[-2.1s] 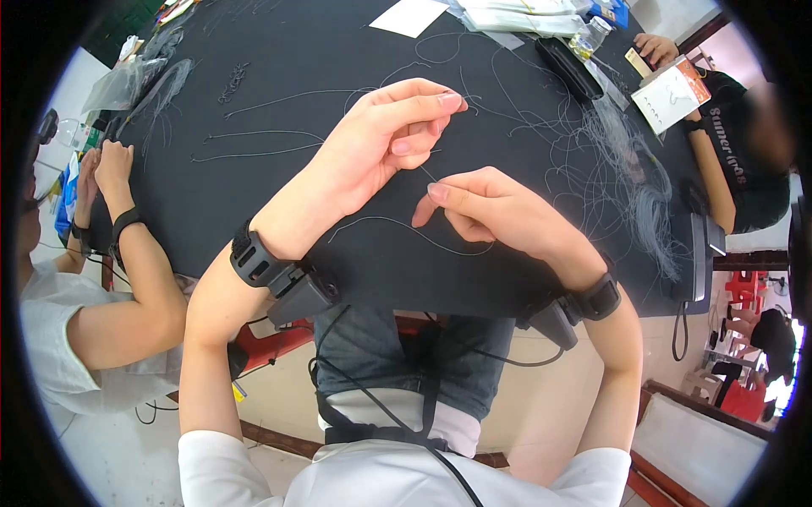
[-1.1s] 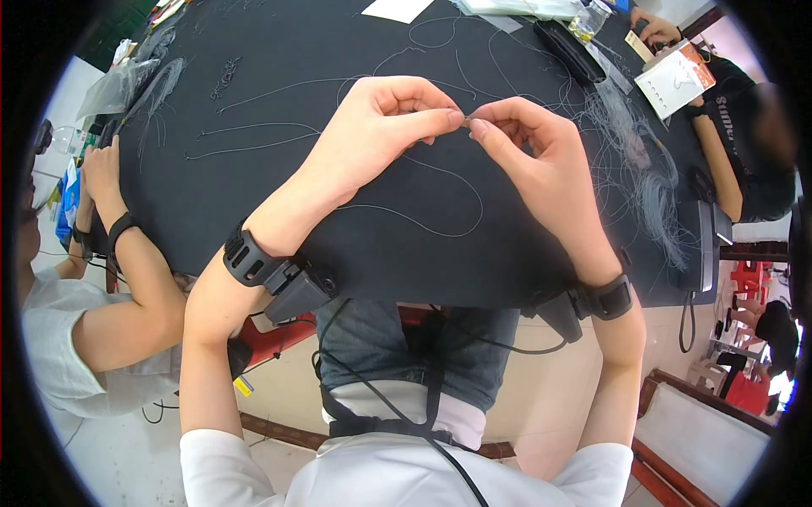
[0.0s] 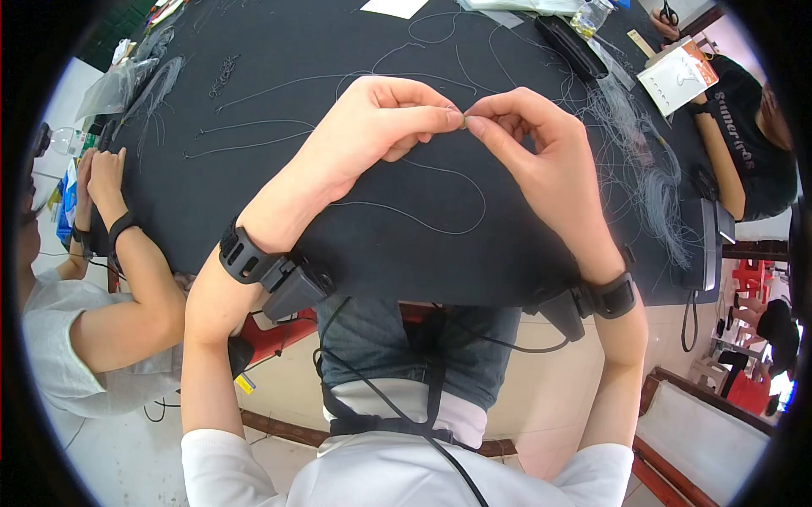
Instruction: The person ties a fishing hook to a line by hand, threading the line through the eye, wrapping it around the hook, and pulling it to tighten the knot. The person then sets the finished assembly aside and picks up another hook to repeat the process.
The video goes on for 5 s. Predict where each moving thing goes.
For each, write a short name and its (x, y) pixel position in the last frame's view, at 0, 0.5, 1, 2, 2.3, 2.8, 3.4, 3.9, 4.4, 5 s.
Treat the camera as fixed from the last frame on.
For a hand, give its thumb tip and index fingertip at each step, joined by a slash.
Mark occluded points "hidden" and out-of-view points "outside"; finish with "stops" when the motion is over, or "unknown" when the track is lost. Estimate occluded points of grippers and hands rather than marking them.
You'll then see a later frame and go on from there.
small metal fishing hook: (464, 119) (465, 118) (452, 108) (443, 74) (469, 108) (460, 103) (425, 73) (476, 125) (484, 165) (486, 177)
gray fishing line: (483, 205) (484, 203) (479, 199) (387, 135) (483, 92) (499, 103) (513, 88) (500, 178) (500, 208) (491, 164)
left hand: (456, 117)/(460, 120) (453, 112)/(457, 116) (438, 104)/(445, 109) (427, 78)/(434, 78) (446, 107)/(449, 104) (439, 104)/(439, 100) (414, 74)/(413, 79) (454, 122)/(462, 114) (461, 157)/(475, 147) (465, 180)/(473, 160)
right hand: (478, 127)/(474, 117) (481, 125)/(476, 115) (491, 118)/(488, 111) (376, 191)/(374, 186) (534, 75)/(501, 75) (556, 85)/(520, 86) (636, 82)/(621, 67) (520, 127)/(504, 133) (504, 173)/(503, 180) (505, 183)/(508, 190)

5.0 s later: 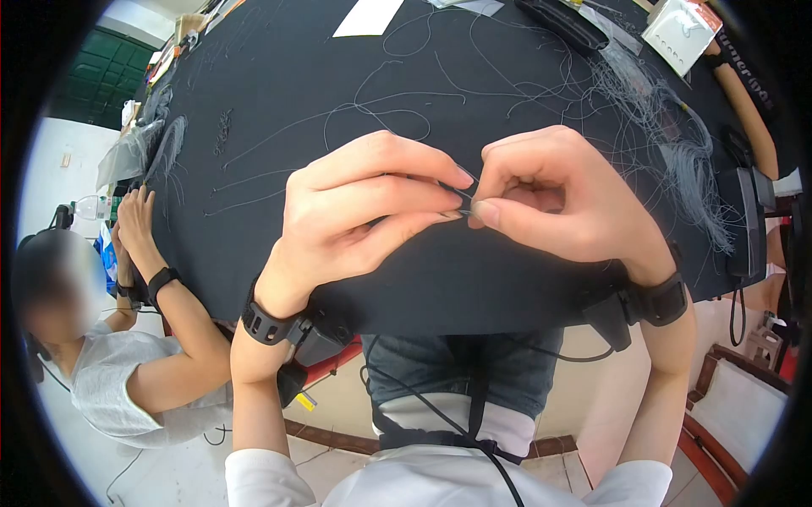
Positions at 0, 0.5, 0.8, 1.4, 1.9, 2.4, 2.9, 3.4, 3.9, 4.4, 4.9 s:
small metal fishing hook: (463, 214) (464, 216) (465, 217) (458, 189) (444, 155) (450, 173) (462, 192) (443, 156) (465, 194) (456, 162) (452, 158)
gray fishing line: (468, 196) (468, 200) (469, 201) (460, 184) (451, 164) (456, 170) (460, 172) (444, 177) (466, 174) (454, 168) (448, 169)
left hand: (443, 221)/(444, 199) (441, 217)/(444, 200) (438, 218)/(447, 202) (432, 190)/(443, 180) (422, 165)/(424, 157) (428, 182)/(431, 176) (431, 201)/(442, 195) (426, 169)/(424, 162) (439, 196)/(449, 191) (436, 175)/(443, 165) (430, 159)/(437, 156)
right hand: (488, 217)/(497, 219) (487, 220)/(499, 224) (486, 220)/(499, 224) (479, 195)/(478, 201) (469, 180)/(476, 182) (480, 175)/(488, 177) (477, 158)/(479, 153) (465, 198)/(470, 192) (478, 157)/(483, 162) (463, 174)/(468, 171) (459, 191)/(466, 189)

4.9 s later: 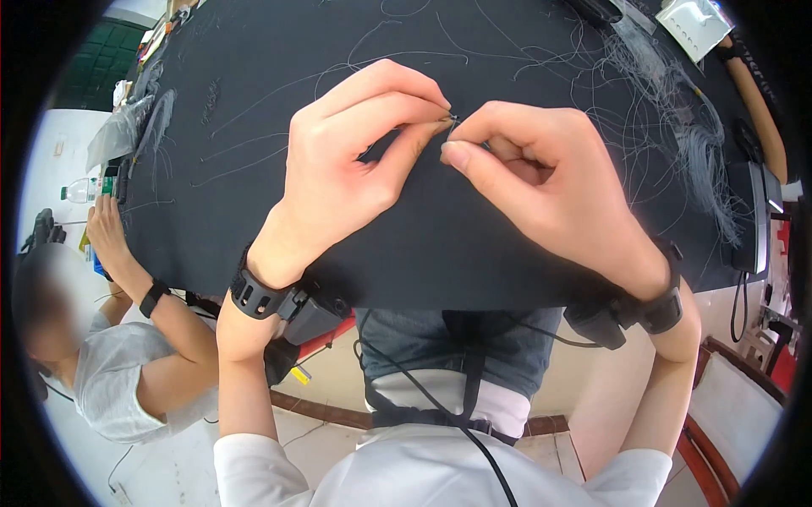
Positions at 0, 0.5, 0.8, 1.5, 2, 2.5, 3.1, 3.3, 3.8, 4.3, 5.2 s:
small metal fishing hook: (454, 119) (471, 146) (475, 149) (484, 154) (436, 84) (417, 73) (457, 113) (462, 119) (451, 117) (453, 126) (458, 141)
gray fishing line: (449, 132) (464, 127) (469, 129) (482, 135) (449, 128) (491, 114) (487, 190) (487, 192) (495, 166) (524, 102) (547, 86)
left hand: (429, 120)/(438, 117) (444, 144)/(452, 137) (451, 148)/(458, 146) (453, 155)/(463, 148) (413, 98)/(424, 87) (396, 76)/(412, 73) (446, 119)/(448, 118) (448, 124)/(450, 122) (434, 122)/(439, 123) (439, 129)/(444, 131) (445, 144)/(451, 146)
right hand: (462, 156)/(469, 155) (484, 127)/(477, 140) (470, 143)/(462, 158) (505, 93)/(489, 126) (523, 76)/(490, 89) (586, 15)/(547, 22) (478, 116)/(473, 117) (478, 121)/(473, 123) (492, 109)/(487, 109) (606, 17)/(578, 19) (667, 25)/(651, 16)

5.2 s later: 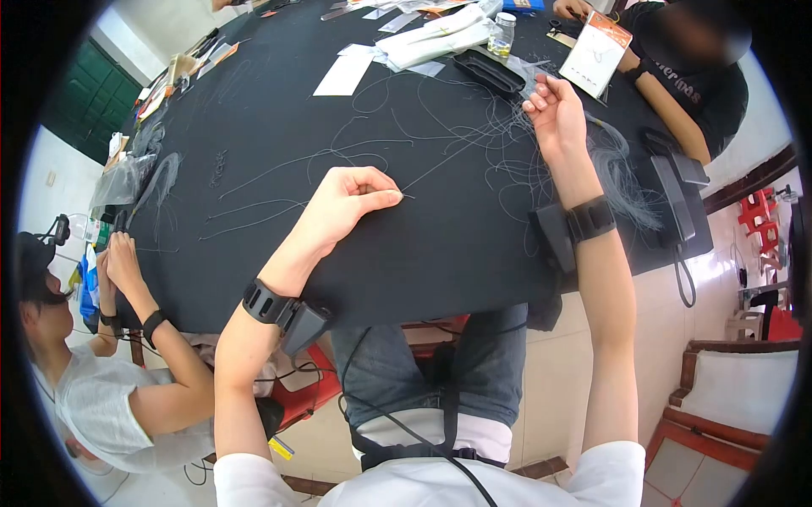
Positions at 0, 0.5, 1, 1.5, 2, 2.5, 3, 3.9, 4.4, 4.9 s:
small metal fishing hook: (406, 195) (403, 181) (409, 201) (414, 213) (414, 218) (413, 214) (414, 216) (397, 180) (413, 204) (401, 191)
gray fishing line: (462, 151) (454, 164) (414, 197) (414, 204) (415, 168) (413, 169) (413, 170) (403, 190) (411, 196) (404, 191)
left hand: (398, 198)/(402, 199) (389, 187)/(393, 183) (394, 203)/(396, 193) (398, 221)/(403, 204) (399, 219)/(403, 206) (395, 216)/(400, 203) (397, 218)/(402, 206) (385, 189)/(386, 182) (396, 211)/(396, 206) (392, 203)/(392, 194)
right hand: (550, 78)/(537, 76) (505, 80)/(488, 91) (426, 194)/(430, 202) (423, 206)/(431, 211) (423, 211)/(429, 216) (424, 204)/(429, 212) (424, 207)/(429, 214) (416, 203)/(422, 206) (423, 186)/(427, 185) (413, 194)/(416, 193)

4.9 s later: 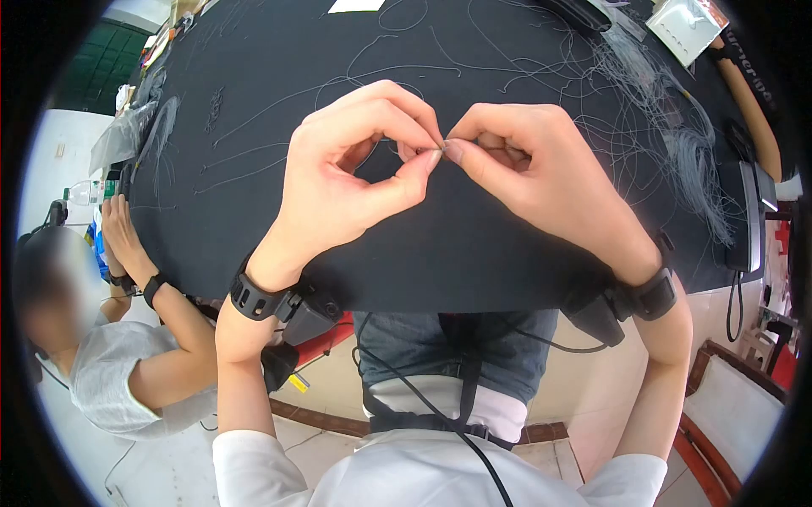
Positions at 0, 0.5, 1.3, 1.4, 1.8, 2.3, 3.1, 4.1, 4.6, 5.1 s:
small metal fishing hook: (443, 148) (453, 155) (446, 125) (443, 123) (455, 151) (461, 150) (469, 147) (422, 106) (433, 108) (454, 150)
gray fishing line: (447, 147) (454, 146) (442, 136) (441, 137) (455, 138) (472, 141) (498, 146) (457, 162) (490, 146) (531, 100)
left hand: (427, 163)/(427, 152) (435, 163)/(437, 155) (428, 137)/(433, 129) (425, 132)/(429, 123) (435, 152)/(440, 144) (451, 164)/(449, 159) (438, 153)/(449, 146) (405, 119)/(417, 108) (418, 114)/(424, 110) (440, 148)/(442, 157)
right hand: (460, 151)/(465, 149) (467, 141)/(474, 150) (447, 154)/(457, 163) (448, 158)/(458, 169) (470, 139)/(472, 149) (459, 150)/(454, 162) (506, 86)/(498, 117) (490, 120)/(486, 126) (529, 65)/(512, 76) (626, 23)/(607, 19)

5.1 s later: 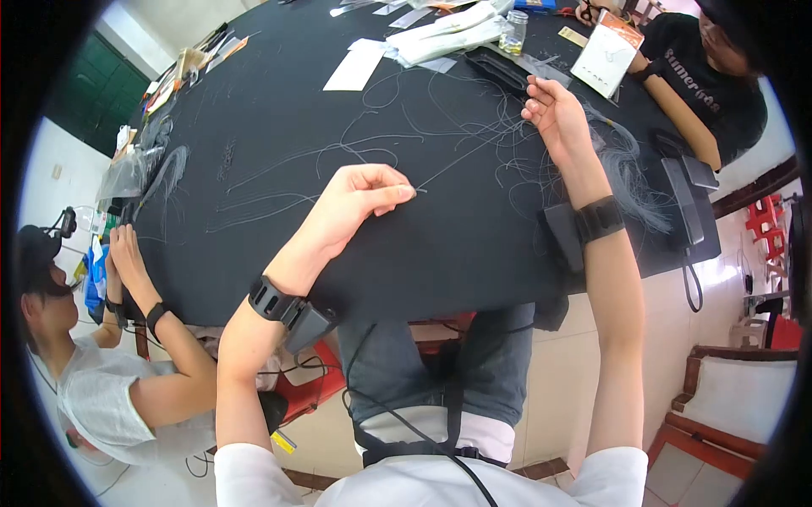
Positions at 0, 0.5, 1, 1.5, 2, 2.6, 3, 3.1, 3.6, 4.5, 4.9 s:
small metal fishing hook: (419, 191) (419, 196) (411, 171) (417, 191) (416, 187) (411, 178) (413, 182) (414, 183) (412, 180) (398, 154) (401, 160)
gray fishing line: (471, 152) (480, 150) (438, 159) (421, 188) (418, 183) (420, 180) (418, 182) (419, 183) (418, 179) stops
left hand: (410, 190)/(411, 197) (410, 195)/(411, 201) (396, 177)/(399, 172) (402, 191)/(408, 184) (400, 188)/(406, 181) (390, 184)/(399, 175) (394, 186)/(403, 179) (395, 189)/(405, 180) (399, 182)/(404, 176) (389, 156)/(386, 156) (393, 161)/(391, 163)
right hand: (541, 79)/(527, 79) (569, 74)/(557, 72) (459, 130)/(451, 141) (433, 181)/(432, 188) (429, 187)/(428, 189) (435, 177)/(436, 180) (428, 183)/(430, 186) (431, 183)/(434, 186) (430, 183)/(432, 184) (444, 155)/(435, 162) (448, 154)/(444, 163)

